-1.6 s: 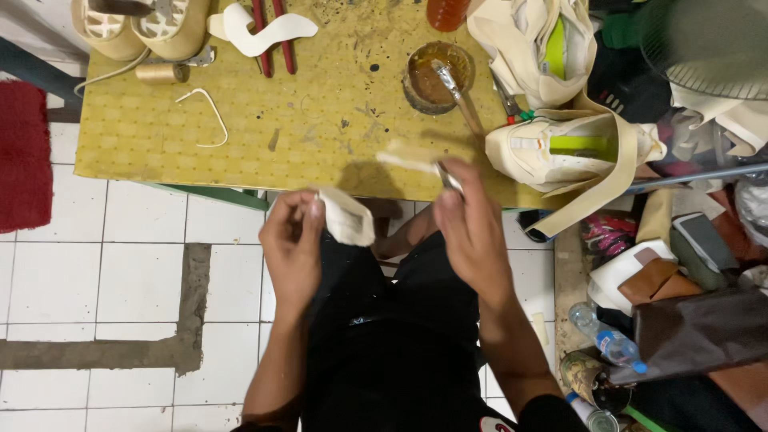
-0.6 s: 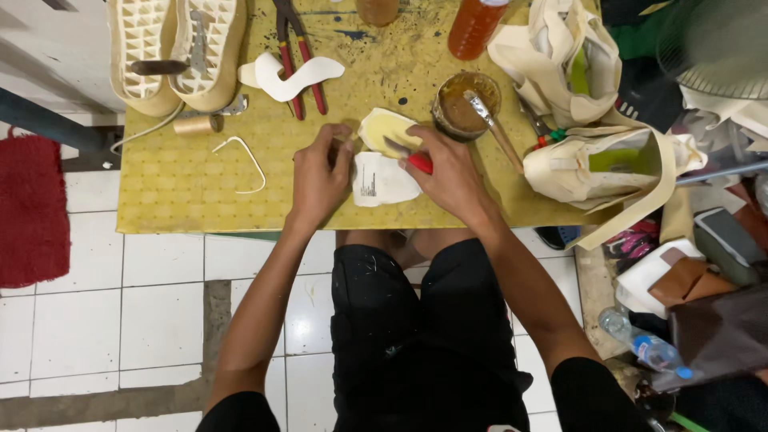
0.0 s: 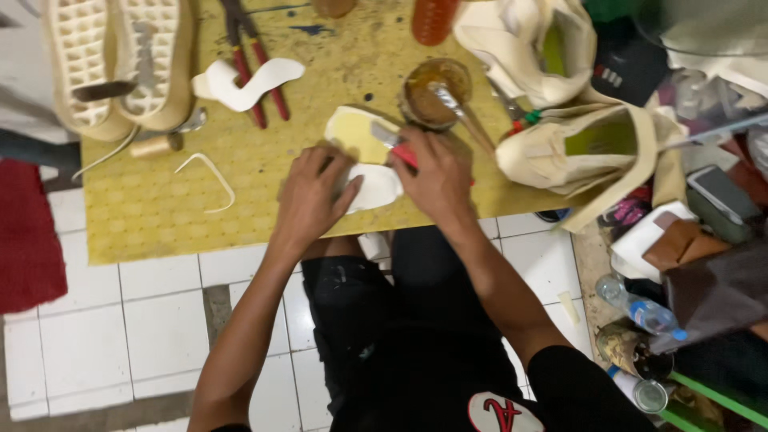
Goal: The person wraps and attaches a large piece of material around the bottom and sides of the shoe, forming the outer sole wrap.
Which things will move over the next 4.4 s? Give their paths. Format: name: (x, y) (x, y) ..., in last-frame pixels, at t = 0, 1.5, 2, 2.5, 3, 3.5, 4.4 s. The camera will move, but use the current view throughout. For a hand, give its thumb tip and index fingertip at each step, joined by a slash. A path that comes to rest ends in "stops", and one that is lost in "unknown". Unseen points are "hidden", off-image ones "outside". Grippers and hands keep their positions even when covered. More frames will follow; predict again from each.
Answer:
red utility knife: (403, 151) (429, 152) stops
long cream wrap strip: (640, 170) (672, 167) (691, 249) (637, 300) (539, 262) (636, 266) (653, 276)
cream shoe upper on green last: (578, 148) (578, 148) (578, 148) (578, 148) (578, 148) (578, 148) (596, 146)
left hand: (360, 189)/(355, 172) (358, 183)/(343, 166) (388, 257)/(369, 246) (576, 320)/(587, 280) (526, 305)/(529, 277) (545, 311)/(545, 277) (608, 168)/(595, 159)
right hand: (391, 164)/(402, 138) (687, 167)/(721, 133) (748, 255)/outside (652, 287)/(642, 236) (572, 268)/(567, 247) (640, 267)/(681, 242) (664, 272)/(726, 248)

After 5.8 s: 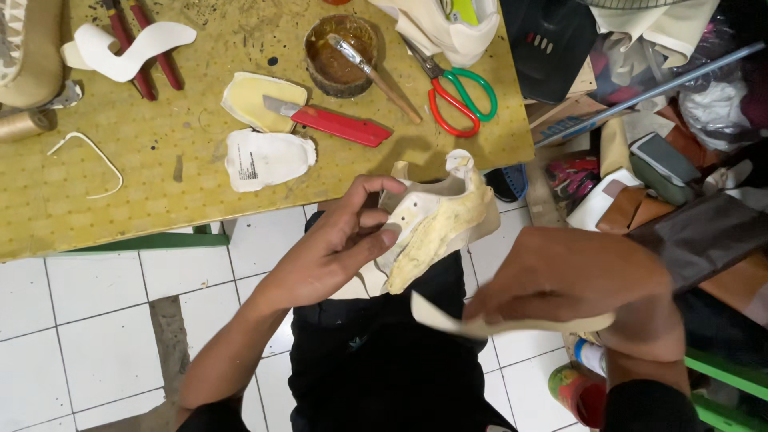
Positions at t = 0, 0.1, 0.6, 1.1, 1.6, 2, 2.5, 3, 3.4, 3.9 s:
long cream wrap strip: (510, 325) (498, 330) (443, 248) (417, 266) (475, 298) (451, 295) (416, 290) (420, 272) stops
cream shoe upper on green last: (426, 228) (426, 229) (394, 199) (395, 200) (379, 219) (373, 218) (377, 224) (375, 233) stops
left hand: (395, 237)/(406, 204) (402, 240)/(411, 212) (380, 282)/(367, 285) (382, 284)/(352, 283) (379, 245)/(370, 205) (372, 235)/(368, 210) (386, 259)/(403, 218) (371, 265)/(398, 262) (379, 270)/(385, 273) (371, 282)/(402, 256)
right hand: (490, 329)/(461, 329) (489, 331)/(459, 333) (462, 261)/(437, 242) (438, 282)/(461, 275) (475, 300)/(443, 296) (440, 300)/(436, 298) (407, 295)/(390, 283) (416, 272)/(420, 233) (411, 272)/(417, 229) (417, 283)/(421, 239)

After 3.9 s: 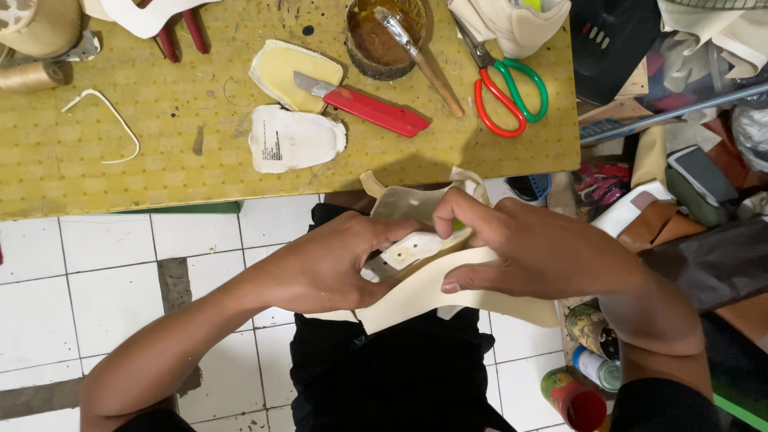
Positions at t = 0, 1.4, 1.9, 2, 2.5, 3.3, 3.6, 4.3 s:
long cream wrap strip: (450, 288) (448, 273) (461, 261) (462, 258) (464, 248) (445, 208) stops
cream shoe upper on green last: (410, 240) (397, 243) (365, 290) (363, 293) (368, 292) (379, 262) stops
left hand: (402, 292)/(438, 267) (376, 306)/(428, 273) (403, 299)/(450, 240) (409, 298)/(460, 236) (430, 293)/(453, 257) (431, 253)/(458, 186) (425, 282)/(459, 191) (399, 306)/(449, 168)
right hand: (449, 295)/(457, 248) (435, 258)/(461, 248) (447, 233)/(461, 229) (448, 239)/(461, 224) (453, 258)/(462, 222) (423, 277)/(449, 266) (461, 256)/(456, 251) (440, 282)/(436, 263)

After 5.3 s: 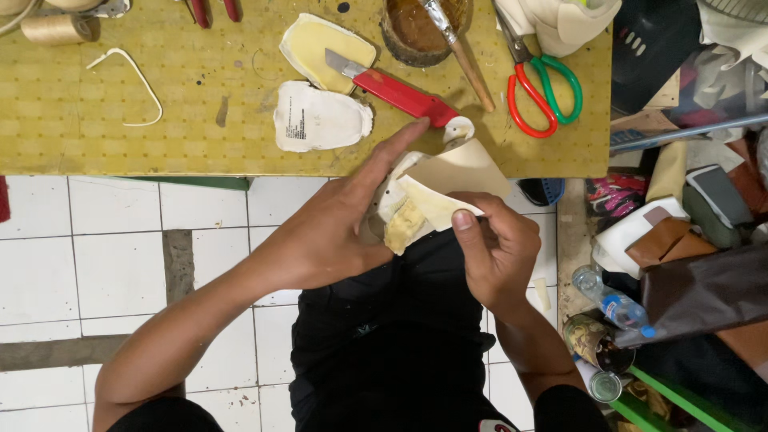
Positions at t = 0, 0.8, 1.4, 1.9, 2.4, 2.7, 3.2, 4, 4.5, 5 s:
long cream wrap strip: (458, 182) (433, 195) (434, 202) (416, 249) (462, 256) (486, 331) (514, 368) (490, 233) (476, 237) (517, 379)
cream shoe upper on green last: (404, 218) (383, 209) (380, 207) (381, 227) (393, 249) (396, 262) (397, 262) (400, 262) (394, 268) (418, 268)
left hand: (384, 257)/(429, 126) (382, 243)/(424, 126) (368, 254)/(414, 151) (370, 298)/(389, 250) (402, 316)/(395, 300) (399, 314)/(395, 287) (401, 315)/(398, 286) (418, 339)/(413, 320) (434, 341)/(416, 320) (421, 331)/(418, 289)
right hand: (461, 219)/(449, 206) (423, 282)/(421, 220) (376, 301)/(386, 254) (479, 261)/(431, 231) (465, 291)/(473, 254) (501, 329)/(480, 287) (496, 288)/(526, 314) (511, 247)/(507, 206) (492, 239)/(516, 198) outside/(492, 431)

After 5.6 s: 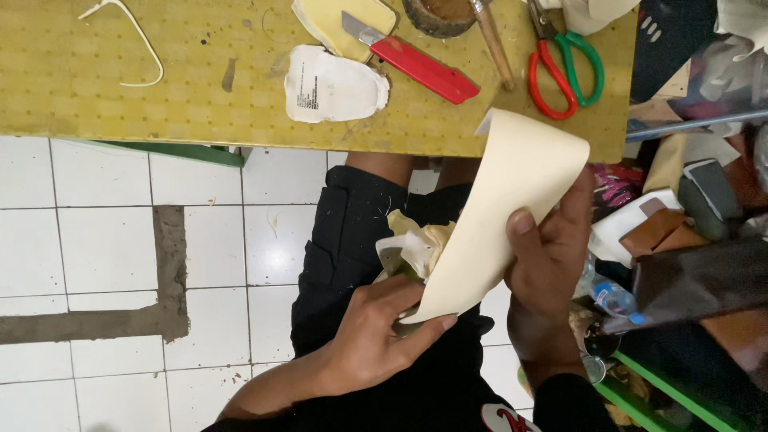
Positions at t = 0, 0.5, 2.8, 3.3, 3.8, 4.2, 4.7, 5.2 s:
long cream wrap strip: (504, 192) (514, 194) (448, 357) (450, 344) (533, 192) (396, 182) (379, 171) (381, 173)
cream shoe upper on green last: (414, 248) (418, 256) (387, 189) (381, 173) (413, 196) (444, 207) (434, 202) (443, 207)
left hand: (453, 322)/(434, 320) (467, 319)/(446, 313) (408, 217)/(360, 238) (414, 211)/(384, 209) (437, 262)/(419, 227) (416, 262)/(418, 221) (425, 260)/(409, 199) (421, 251)/(413, 205)
right hand: (524, 218)/(561, 156) (524, 219)/(570, 162) (504, 428)/(479, 362) (488, 424)/(521, 418) (489, 252)/(472, 211) (472, 127)/(479, 79) (426, 276)/(451, 262) (421, 268)/(460, 276)

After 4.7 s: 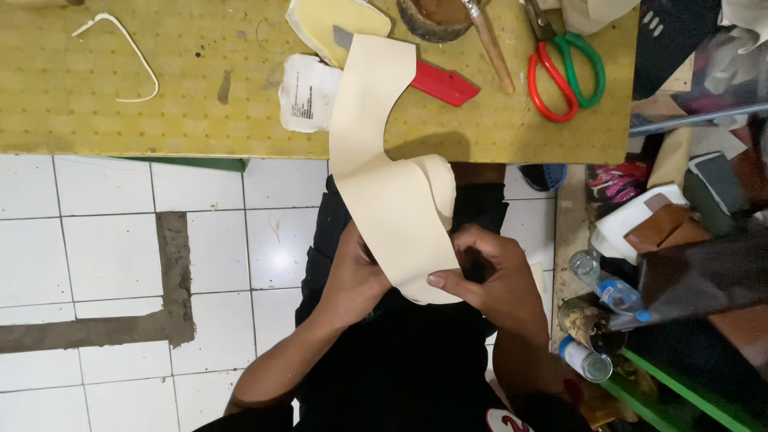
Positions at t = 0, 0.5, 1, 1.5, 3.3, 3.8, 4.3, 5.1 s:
long cream wrap strip: (378, 180) (380, 183) (388, 192) (424, 223) (487, 373) (505, 323) (541, 228) (511, 237)
cream shoe upper on green last: (434, 210) (443, 216) (455, 234) (392, 308) (400, 240) (421, 257) (421, 272) (421, 288)
left hand: (426, 269)/(409, 207) (422, 260)/(413, 213) (432, 278)/(440, 257) (425, 309)/(440, 297) (406, 305)/(397, 303) (416, 315)/(412, 317) (452, 340)/(407, 358) (478, 366)/(460, 352)
right hand: (428, 285)/(452, 271) (422, 278)/(462, 285) (489, 265)/(516, 234) (451, 233)/(438, 183) (527, 431)/(534, 371) unknown

